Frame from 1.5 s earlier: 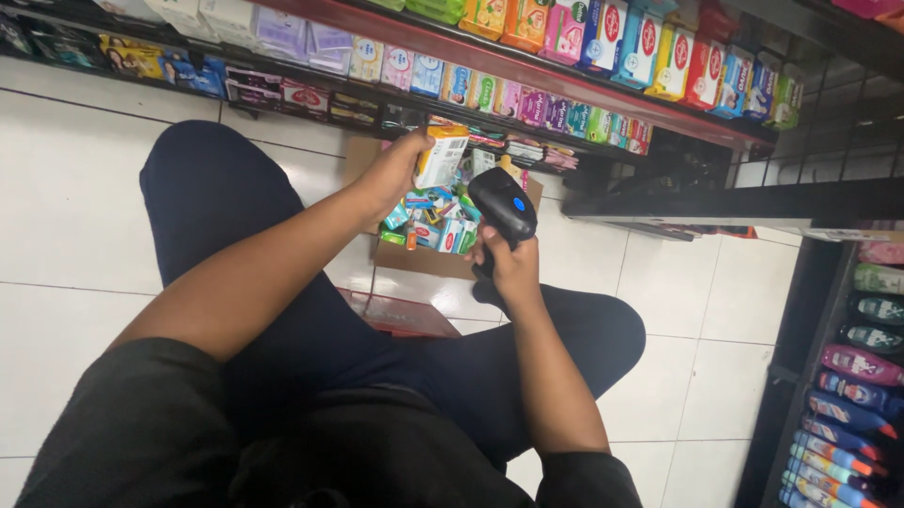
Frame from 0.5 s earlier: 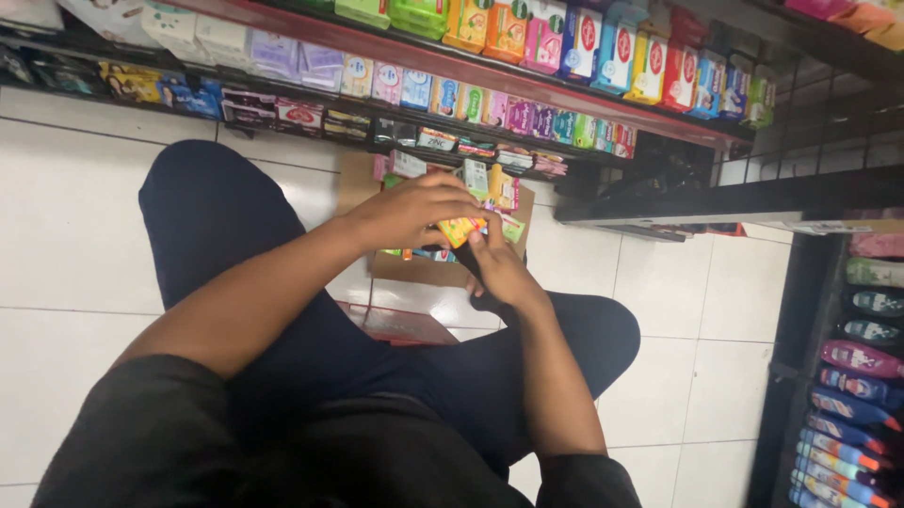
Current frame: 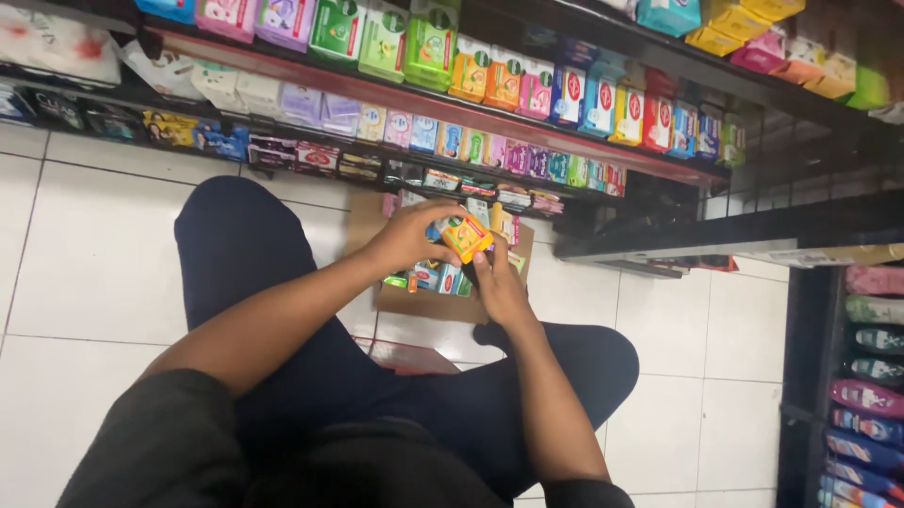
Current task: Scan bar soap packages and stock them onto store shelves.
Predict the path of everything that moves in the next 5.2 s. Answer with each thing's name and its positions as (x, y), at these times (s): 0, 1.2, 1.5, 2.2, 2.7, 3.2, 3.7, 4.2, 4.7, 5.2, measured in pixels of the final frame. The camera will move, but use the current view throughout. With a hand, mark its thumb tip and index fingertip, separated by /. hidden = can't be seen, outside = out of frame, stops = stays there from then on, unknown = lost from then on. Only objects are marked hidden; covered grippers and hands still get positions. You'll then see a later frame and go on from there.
yellow soap bar package: (466, 237) (414, 217) (404, 206) (124, 81) outside outside outside outside outside outside
black handheld barcode scanner: (487, 258) (469, 253) (520, 239) (538, 228) (543, 225) (548, 223) (547, 227) (544, 226) (545, 223) (536, 227)
left hand: (457, 265)/(463, 211) (417, 235)/(438, 172) (418, 221)/(418, 145) (216, 77)/outside outside outside outside outside outside (267, 14)/outside
right hand: (476, 251)/(483, 233) (459, 266)/(487, 234) (496, 257)/(537, 227) (517, 244)/(555, 215) (522, 240)/(561, 216) (524, 239)/(561, 215) (524, 239)/(563, 216) (519, 241)/(556, 214) (523, 240)/(561, 213) (515, 242)/(552, 213)

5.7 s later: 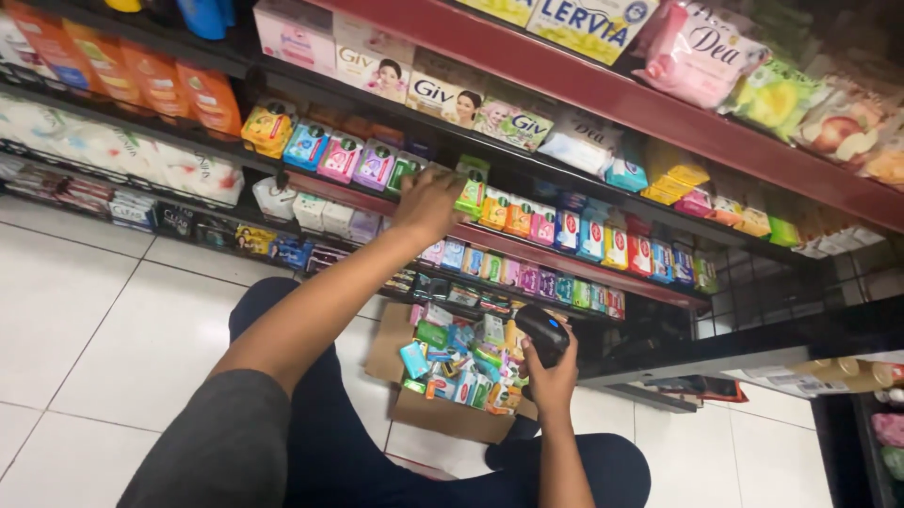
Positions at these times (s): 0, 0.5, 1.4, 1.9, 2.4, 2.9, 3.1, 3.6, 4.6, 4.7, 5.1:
black handheld barcode scanner: (542, 334) (538, 334) (534, 336) (533, 341) (534, 345) (530, 344) stops
left hand: (466, 220)/(463, 176) (465, 222)/(461, 195) (402, 283)/(397, 249) (413, 283)/(423, 263) (431, 270)/(426, 231) (419, 261)/(416, 236) (393, 258)/(377, 250) (375, 253)/(344, 242) (370, 249)/(343, 241) stops
right hand: (526, 343)/(557, 322) (522, 345)/(550, 323) (517, 346)/(546, 324) (516, 351)/(545, 329) stops

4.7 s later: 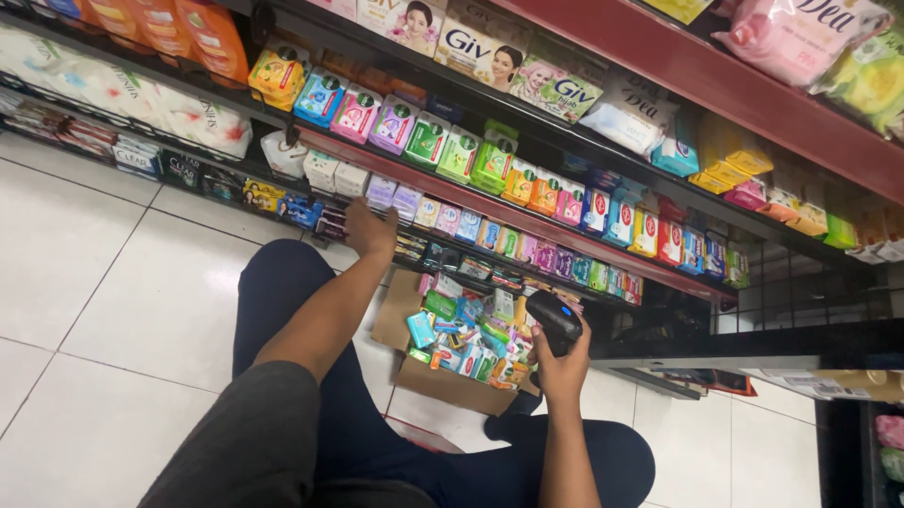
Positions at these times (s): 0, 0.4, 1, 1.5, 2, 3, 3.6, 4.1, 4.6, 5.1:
left hand: (393, 210)/(364, 200) (389, 209)/(365, 195) (391, 208)/(368, 195) (391, 207)/(363, 192) (390, 209)/(365, 192) (396, 209)/(395, 191) (391, 206)/(388, 186) (396, 206)/(390, 185) (410, 216)/(407, 191) (411, 216)/(406, 191)

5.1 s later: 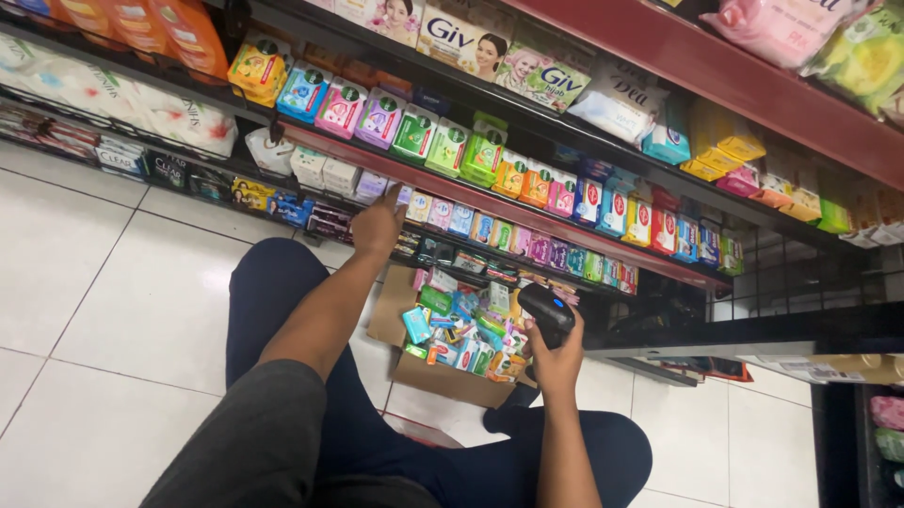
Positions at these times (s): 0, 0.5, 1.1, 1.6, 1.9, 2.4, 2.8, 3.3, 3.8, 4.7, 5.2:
black handheld barcode scanner: (547, 312) (546, 313) (548, 313) (549, 311) (549, 311) (555, 321) (540, 353) (501, 389) (494, 384) (490, 385) (494, 344)
lime green soap bar package: (435, 299) (435, 299) (435, 299) (435, 299) (435, 299) (435, 299) (435, 299) (435, 299) (433, 300) (480, 285) (471, 287)
left hand: (405, 207)/(398, 182) (430, 235)/(418, 199) (430, 232)/(408, 199) (431, 231)/(408, 198) (432, 240)/(416, 204) (426, 256)/(421, 221) (449, 287)/(455, 270) (405, 323)/(409, 316) (405, 315)/(410, 309) (436, 309)/(428, 288) (444, 294)/(440, 275)
right hand: (529, 323)/(559, 301) (529, 323)/(559, 302) (530, 324)/(560, 301) (531, 323)/(562, 300) (532, 323)/(562, 301) (537, 332)/(568, 310) (531, 365)/(561, 343) (497, 410)/(513, 373) (489, 405)/(505, 368) (485, 405)/(500, 366) (488, 367)/(508, 336)

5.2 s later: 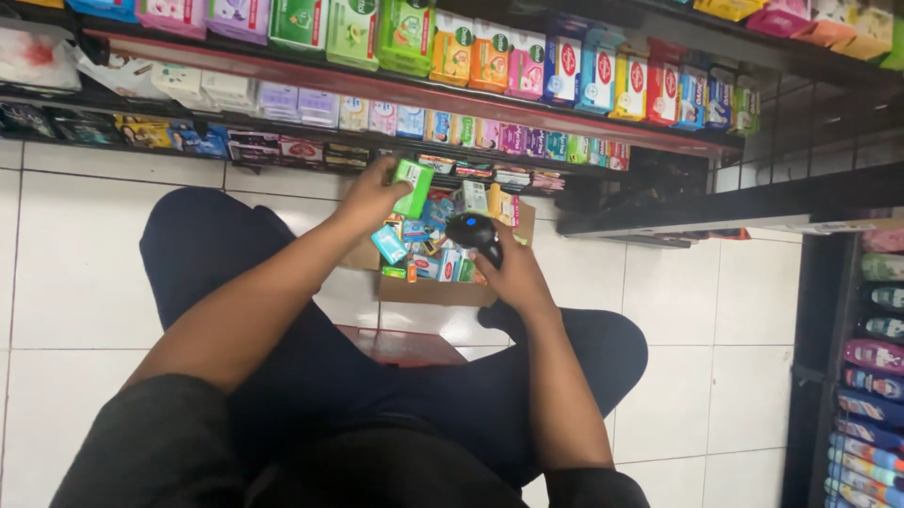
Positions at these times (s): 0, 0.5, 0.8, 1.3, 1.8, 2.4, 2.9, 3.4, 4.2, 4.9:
black handheld barcode scanner: (475, 234) (478, 232) (476, 237) (476, 240) (460, 244) (464, 236) (469, 234) (497, 222) (486, 219) (484, 218)
lime green soap bar package: (411, 189) (409, 191) (404, 195) (395, 186) (392, 193) (398, 185) (401, 184) (420, 201) (432, 201) (455, 193)
left hand: (409, 187)/(403, 165) (408, 185)/(400, 164) (405, 190)/(397, 170) (420, 212)/(399, 164) (417, 211)/(402, 169) (420, 219)/(406, 167) (420, 215)/(405, 161) (421, 192)/(439, 206) (411, 189)/(433, 201) (413, 191)/(436, 187)
right hand: (470, 261)/(489, 222) (482, 258)/(490, 236) (479, 263)/(487, 238) (477, 263)/(486, 243) (462, 271)/(469, 247) (466, 265)/(473, 237) (469, 261)/(476, 239) (484, 240)/(492, 221) (477, 238)/(488, 216) (474, 239)/(486, 216)

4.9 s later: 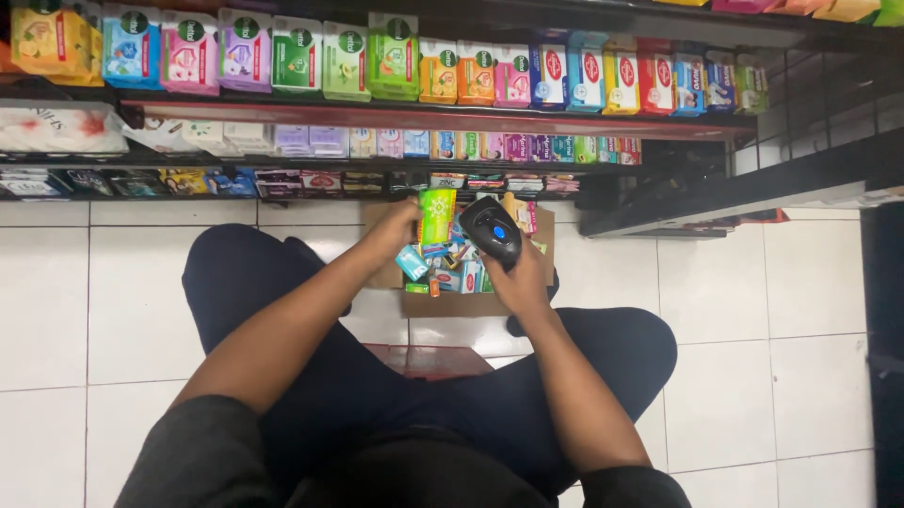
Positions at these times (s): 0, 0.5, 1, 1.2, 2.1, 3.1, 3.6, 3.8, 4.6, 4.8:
black handheld barcode scanner: (492, 231) (490, 233) (488, 232) (490, 231) (488, 233) (498, 231) (508, 223) (467, 252) (471, 269) (470, 251)
lime green soap bar package: (436, 216) (433, 205) (435, 199) (428, 198) (434, 194) (445, 195) (448, 200) (444, 208) (470, 232) (505, 224)
left hand: (424, 212)/(446, 206) (420, 204)/(441, 183) (420, 201)/(439, 187) (417, 199)/(434, 187) (430, 194)/(423, 178) (439, 222)/(433, 174) (438, 221)/(437, 165) (432, 214)/(433, 177) (462, 283)/(467, 251) (461, 269)/(464, 230)
right hand: (483, 253)/(493, 229) (483, 254)/(493, 228) (481, 253)/(492, 231) (482, 253)/(491, 231) (482, 253)/(489, 225) (486, 253)/(496, 229) (505, 233)/(528, 210) (475, 253)/(495, 212) (478, 251)/(483, 224) (518, 245)/(521, 222)

